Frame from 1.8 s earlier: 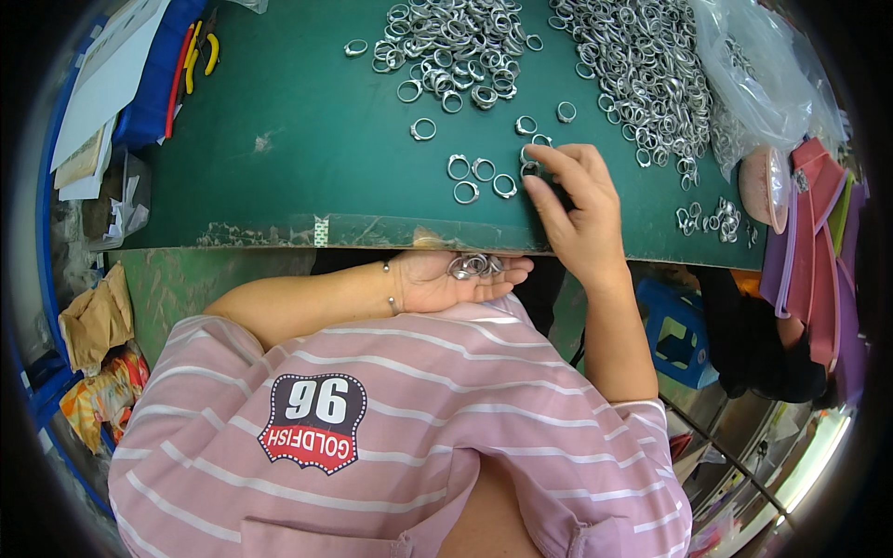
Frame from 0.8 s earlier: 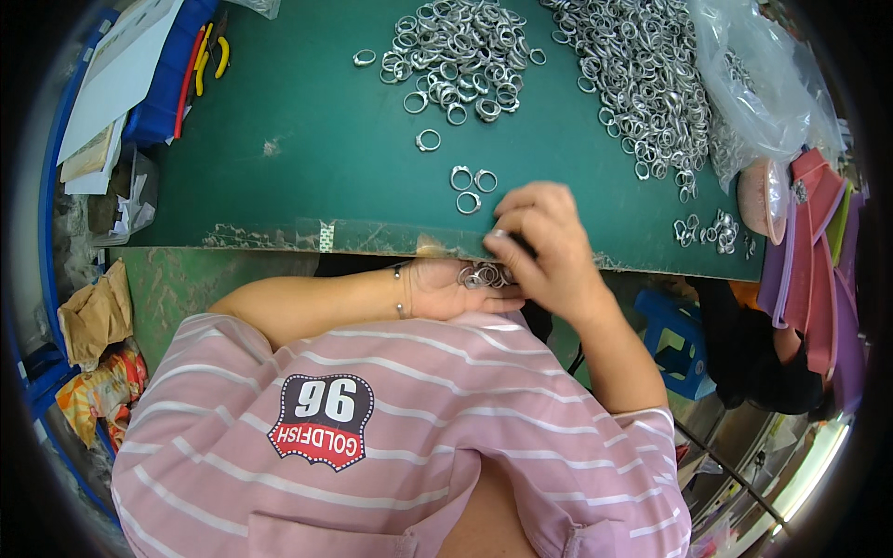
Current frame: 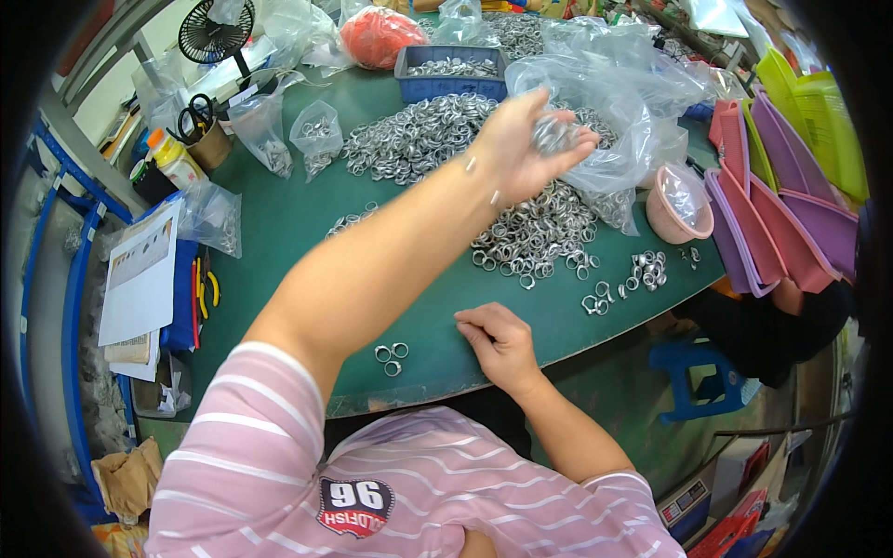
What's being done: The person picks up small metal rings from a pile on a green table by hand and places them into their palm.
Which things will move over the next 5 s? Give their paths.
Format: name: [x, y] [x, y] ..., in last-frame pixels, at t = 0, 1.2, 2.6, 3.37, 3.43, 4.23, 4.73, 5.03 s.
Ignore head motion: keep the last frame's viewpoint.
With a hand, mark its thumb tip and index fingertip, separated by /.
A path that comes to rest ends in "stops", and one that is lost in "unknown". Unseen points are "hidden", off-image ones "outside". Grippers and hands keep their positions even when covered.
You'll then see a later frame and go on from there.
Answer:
left hand: [544, 98]/[569, 110] [234, 189]/[233, 188] [387, 344]/[389, 330] [459, 411]/[473, 414] [453, 396]/[467, 398] [448, 386]/[465, 389] stops
right hand: [465, 327]/[462, 317] [408, 298]/[397, 277] [471, 328]/[461, 321] [448, 337]/[434, 317] [443, 339]/[428, 318] [464, 351]/[450, 311] [449, 359]/[436, 337] [431, 364]/[428, 349]

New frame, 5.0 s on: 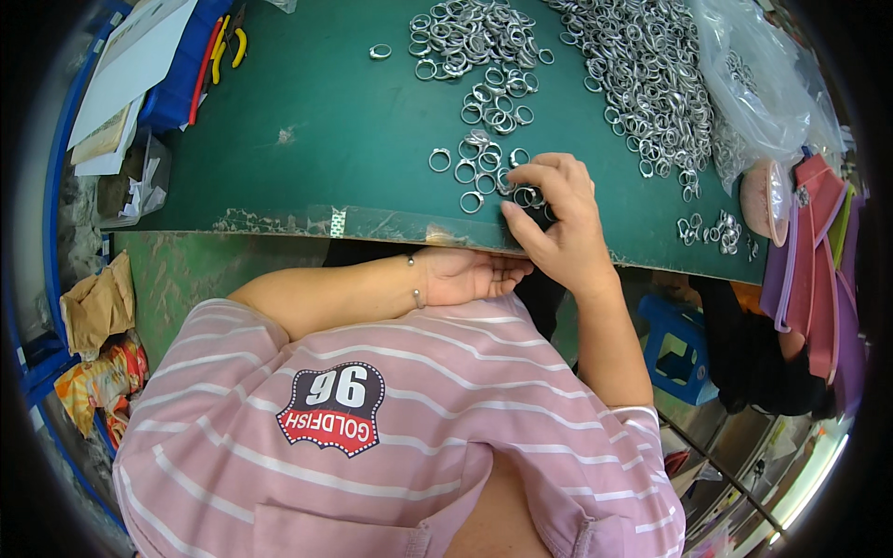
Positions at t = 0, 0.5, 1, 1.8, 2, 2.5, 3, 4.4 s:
left hand: [511, 234]/[526, 250] [508, 234]/[526, 248] [509, 232]/[526, 248] [496, 226]/[533, 248] [493, 225]/[531, 242] [497, 242]/[527, 260] [494, 240]/[520, 252] [498, 230]/[524, 243]
right hand: [514, 208]/[522, 188] [506, 192]/[507, 176] [496, 196]/[504, 172] [476, 168]/[478, 139] [452, 215]/[435, 187] [487, 145]/[473, 108] [554, 193]/[551, 178] [490, 198]/[491, 153]

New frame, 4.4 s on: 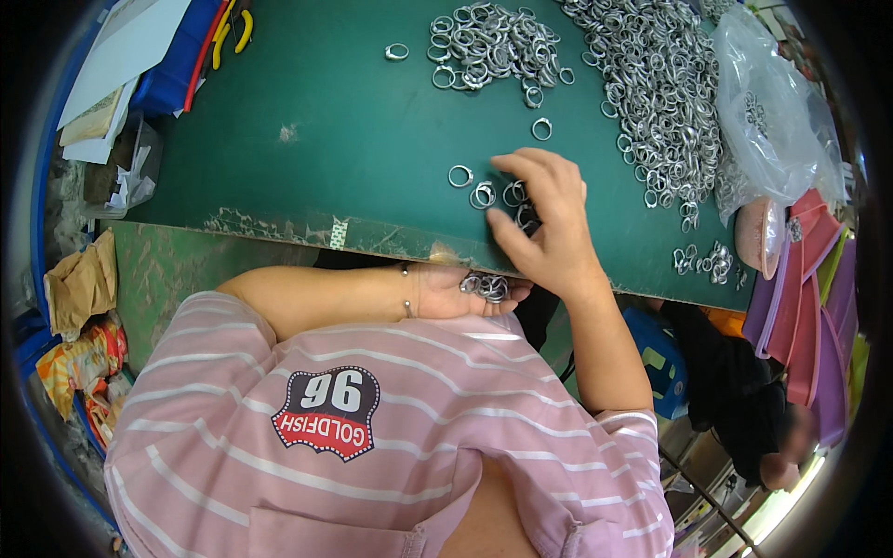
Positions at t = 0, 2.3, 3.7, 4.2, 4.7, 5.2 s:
left hand: [497, 245]/[522, 260] [502, 302]/[513, 318] [484, 252]/[513, 276] [486, 255]/[516, 277] [486, 254]/[514, 280] [504, 260]/[534, 281]
right hand: [496, 216]/[502, 171] [535, 249]/[553, 231] [523, 248]/[529, 220] [542, 227]/[548, 197] [591, 234]/[598, 216] [539, 289]/[550, 280]

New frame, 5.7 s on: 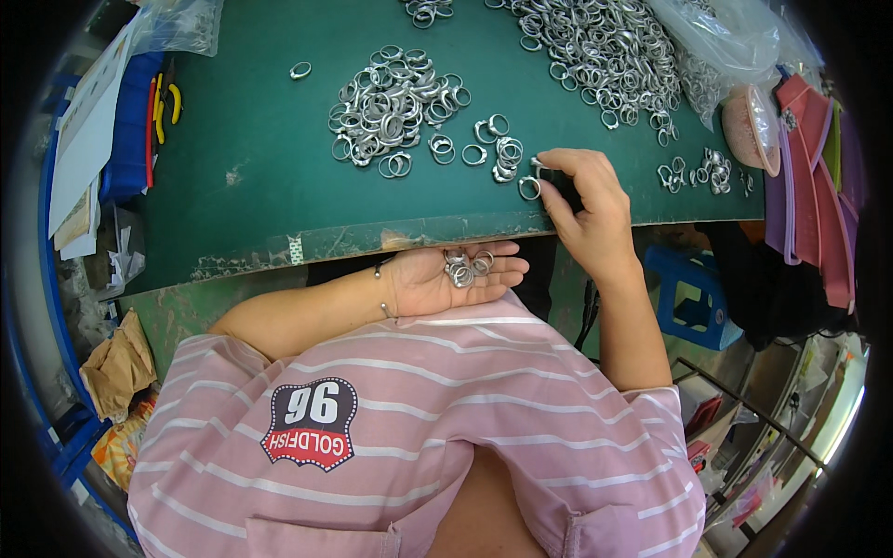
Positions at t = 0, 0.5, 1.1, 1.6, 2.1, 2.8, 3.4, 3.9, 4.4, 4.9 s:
handful of silver rings: [465, 268] [464, 267] [467, 268] [469, 263] [469, 269] [450, 278] [469, 270] stops
right hand: [549, 184]/[550, 160] [529, 188]/[532, 163] [515, 178]/[515, 152] [510, 168]/[507, 151] [463, 170]/[458, 150] [454, 278]/[443, 272] [458, 189]/[436, 145] [556, 171]/[554, 158] [534, 169]/[540, 158] [516, 170]/[508, 156]

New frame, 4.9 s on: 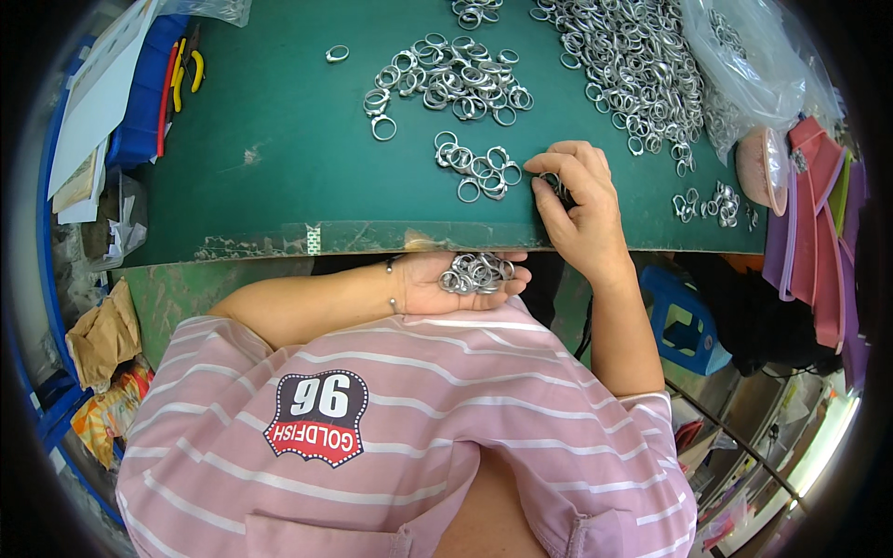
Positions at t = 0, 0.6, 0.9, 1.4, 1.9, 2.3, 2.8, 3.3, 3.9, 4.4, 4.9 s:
small pile of silver rings: [453, 80] [453, 80] [453, 80] [453, 80] [453, 80] [453, 80] [453, 80] [453, 80] [446, 101] [438, 124] [431, 120]
left hand: [486, 234]/[518, 254] [486, 232]/[518, 253] [486, 232]/[521, 253] [485, 231]/[518, 252] [489, 231]/[520, 254] [490, 230]/[523, 251] [493, 232]/[527, 253] [504, 242]/[521, 267] unknown
right hand: [542, 184]/[538, 169] [523, 189]/[520, 165] [506, 210]/[505, 183] [480, 195]/[496, 165] [478, 187]/[478, 167] [474, 186]/[486, 174] [499, 185]/[488, 154] [461, 320]/[448, 311] unknown

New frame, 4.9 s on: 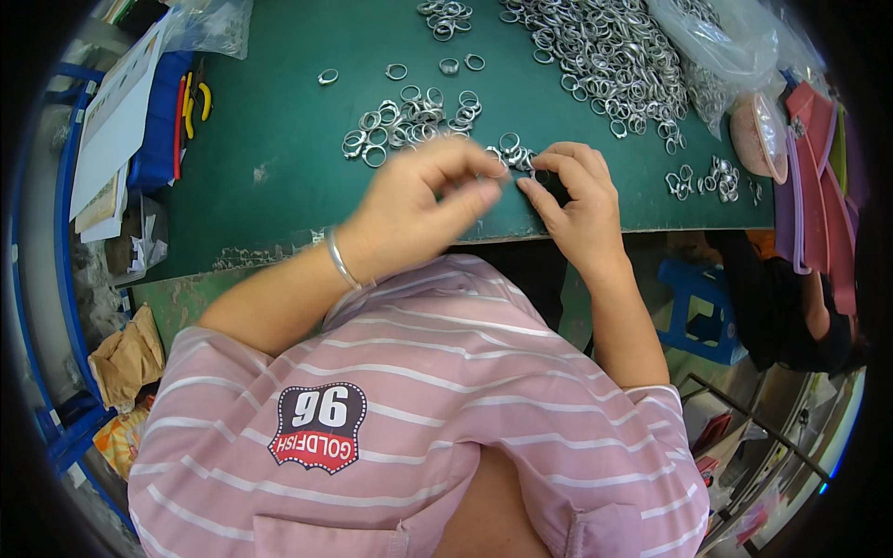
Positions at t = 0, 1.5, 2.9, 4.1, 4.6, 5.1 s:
handful of silver rings: hidden [469, 287] [483, 268] stops
left hand: [488, 196]/[501, 180] [483, 230]/[510, 235] [490, 230]/[518, 249] [495, 228]/[531, 248] [498, 234]/[525, 255] [496, 234]/[522, 255]
right hand: [537, 178]/[546, 165] [469, 263]/[463, 243] [542, 186]/[549, 167] [491, 208]/[478, 193] [469, 153]/[446, 124] [581, 159]/[575, 148]

